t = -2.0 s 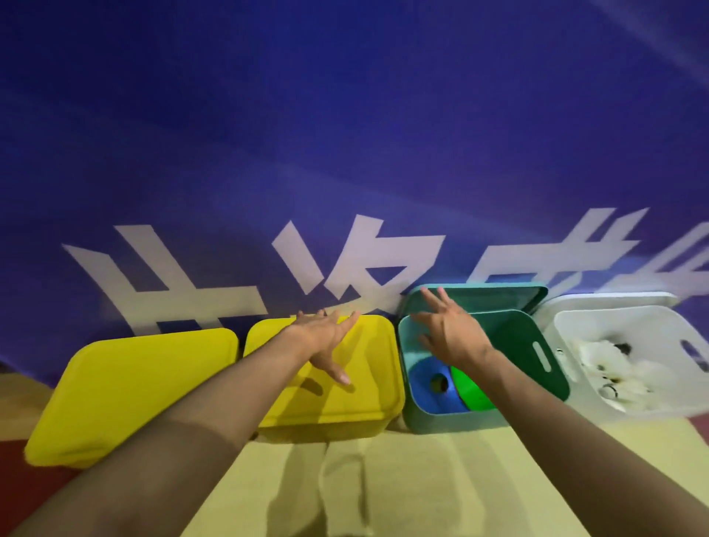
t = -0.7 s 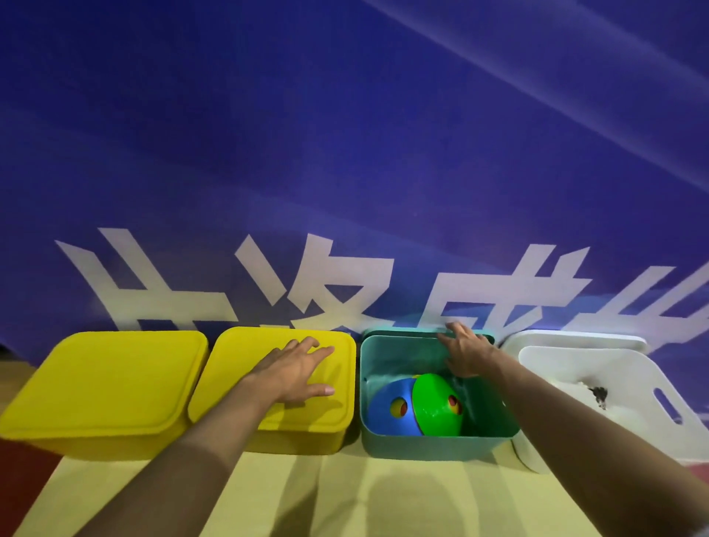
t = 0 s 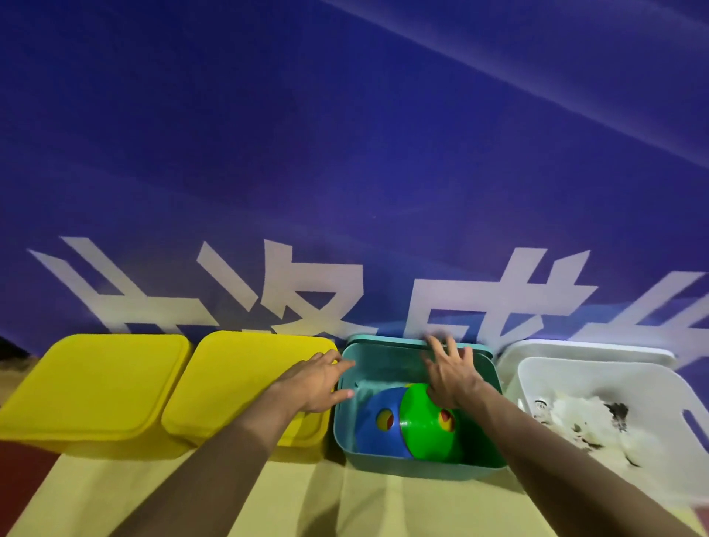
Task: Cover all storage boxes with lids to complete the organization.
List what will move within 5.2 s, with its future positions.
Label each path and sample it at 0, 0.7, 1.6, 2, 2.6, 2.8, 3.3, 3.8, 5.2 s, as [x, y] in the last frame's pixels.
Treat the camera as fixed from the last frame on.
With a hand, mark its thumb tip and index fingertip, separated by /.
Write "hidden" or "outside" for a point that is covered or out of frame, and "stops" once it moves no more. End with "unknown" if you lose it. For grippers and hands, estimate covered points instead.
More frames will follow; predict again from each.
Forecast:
teal plastic lid: [419, 341] [419, 327] [427, 405] [423, 407] [420, 404] [421, 403] [421, 397] [422, 395] [418, 403]
left hand: [353, 391]/[354, 358] [367, 383]/[361, 305] [369, 463]/[385, 407] [355, 457]/[384, 411] [353, 459]/[374, 400] [352, 456]/[378, 403] [351, 448]/[380, 403] [349, 449]/[389, 405] [357, 462]/[383, 415]
right hand: [431, 385]/[425, 356] [446, 355]/[430, 323] [452, 497]/[432, 456] [451, 501]/[424, 456] [464, 472]/[461, 411] [463, 470]/[462, 412] [465, 458]/[470, 413] [473, 446]/[480, 422] [473, 474]/[478, 427]

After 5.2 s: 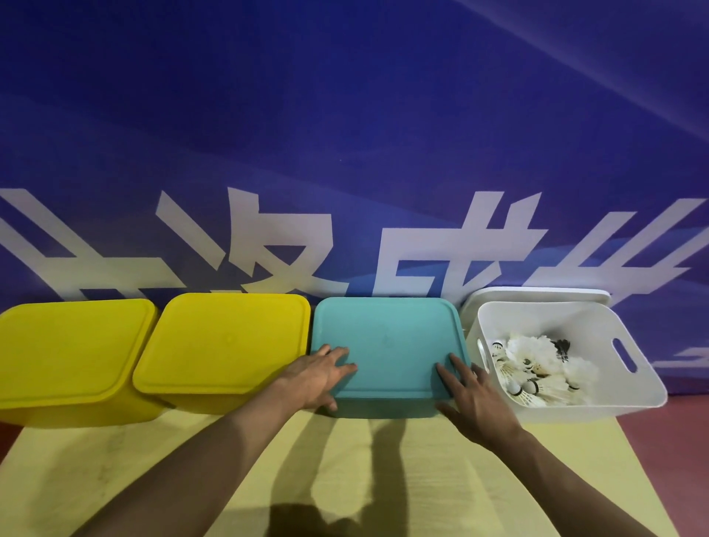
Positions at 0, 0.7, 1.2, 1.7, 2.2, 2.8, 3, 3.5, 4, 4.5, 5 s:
white plastic lid: [536, 296] [536, 296] [536, 296] [536, 296] [536, 296] [543, 295] [564, 293] [584, 336] [581, 350] [582, 358] [567, 357]
left hand: [332, 403]/[355, 361] [316, 378]/[338, 306] [315, 380]/[340, 308] [331, 381]/[357, 316] [448, 386]/[438, 326] [420, 387]/[410, 328] [435, 380]/[430, 315] [520, 391]/[513, 317] [526, 402]/[533, 358] [520, 402]/[534, 367] [541, 415]/[536, 380]
right hand: [438, 404]/[442, 365] [417, 393]/[416, 331] [414, 398]/[411, 339] [425, 372]/[428, 328] [550, 321]/[539, 299] [565, 305]/[549, 293] [598, 313]/[577, 292] [623, 412]/[605, 379] [616, 450]/[598, 409] [641, 437]/[616, 415] [638, 426]/[635, 362]

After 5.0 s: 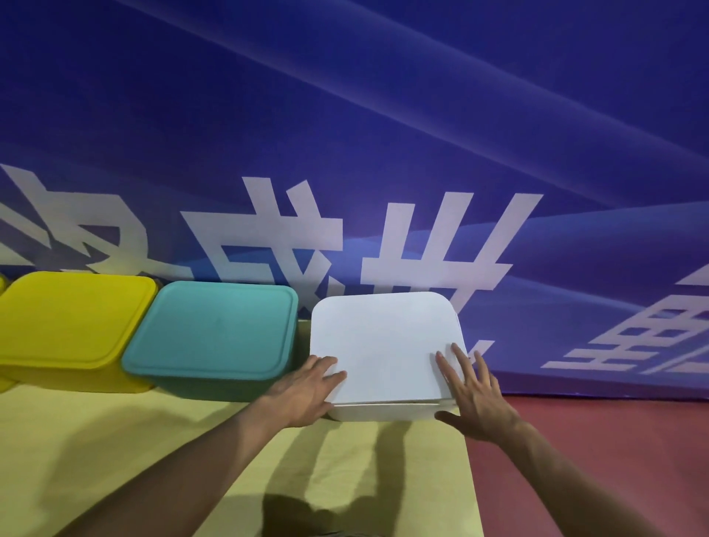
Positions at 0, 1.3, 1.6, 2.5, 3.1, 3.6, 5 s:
white plastic lid: [387, 347] [392, 351] [395, 350] [391, 339] [396, 330] [395, 341] [391, 344]
left hand: [332, 399]/[343, 367] [333, 414]/[344, 353] [332, 409]/[343, 354] [327, 391]/[339, 344] [336, 376]/[344, 331] [323, 411]/[341, 348] [309, 395]/[333, 349]
right hand: [434, 415]/[444, 354] [430, 409]/[454, 359] [431, 411]/[454, 366] [437, 393]/[455, 345] [446, 373]/[458, 343] [443, 391]/[456, 363] [441, 394]/[450, 370]

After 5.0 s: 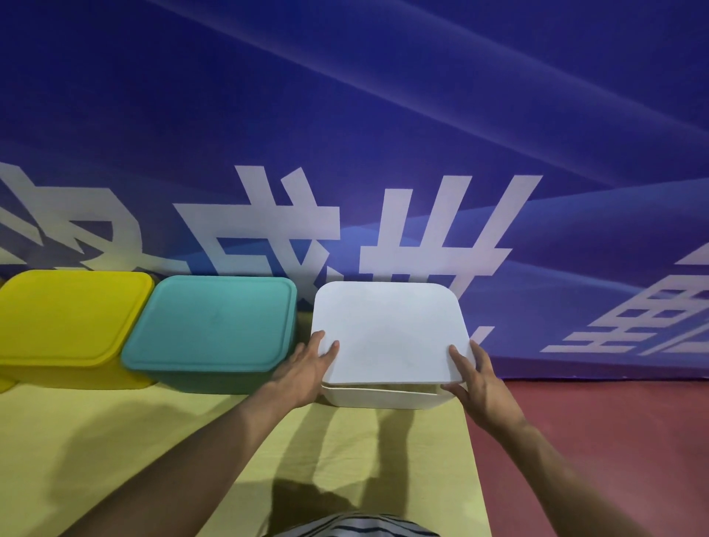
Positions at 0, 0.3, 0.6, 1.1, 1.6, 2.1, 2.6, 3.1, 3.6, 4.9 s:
left hand: [310, 385]/[334, 339] [315, 384]/[332, 342] [321, 384]/[334, 342] [322, 386]/[335, 343] [351, 360]/[334, 300] [343, 339]/[347, 280] [340, 341]/[344, 281] [340, 341]/[345, 285] [340, 343]/[345, 284] [334, 333]/[339, 274]
right hand: [443, 380]/[451, 356] [441, 384]/[448, 354] [439, 387]/[453, 356] [458, 405]/[454, 354] [462, 405]/[461, 339] [458, 404]/[460, 343] [459, 402]/[456, 342] [458, 397]/[456, 343] [460, 396]/[457, 345] [460, 350]/[445, 329]

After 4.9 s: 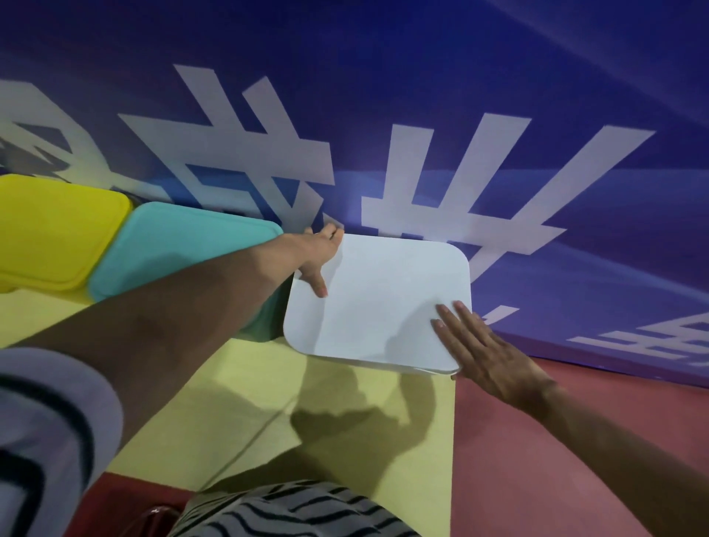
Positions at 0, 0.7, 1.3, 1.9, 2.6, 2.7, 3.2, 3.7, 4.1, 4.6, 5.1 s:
left hand: [320, 295]/[339, 225] [314, 291]/[336, 224] [314, 292]/[336, 224] [314, 294]/[337, 226] [314, 294]/[337, 226] [315, 294]/[337, 227] [317, 295]/[336, 226] [295, 356]/[333, 271] [297, 353]/[334, 270] [288, 330]/[326, 248] [292, 319]/[329, 241]
right hand: [459, 350]/[448, 318] [442, 368]/[428, 320] [451, 354]/[431, 321] [448, 301]/[450, 298] [433, 316]/[444, 285] [412, 328]/[444, 287] [414, 322]/[439, 289] [397, 319]/[414, 282] [395, 317]/[411, 280] [406, 300]/[429, 264] [405, 292]/[411, 261]

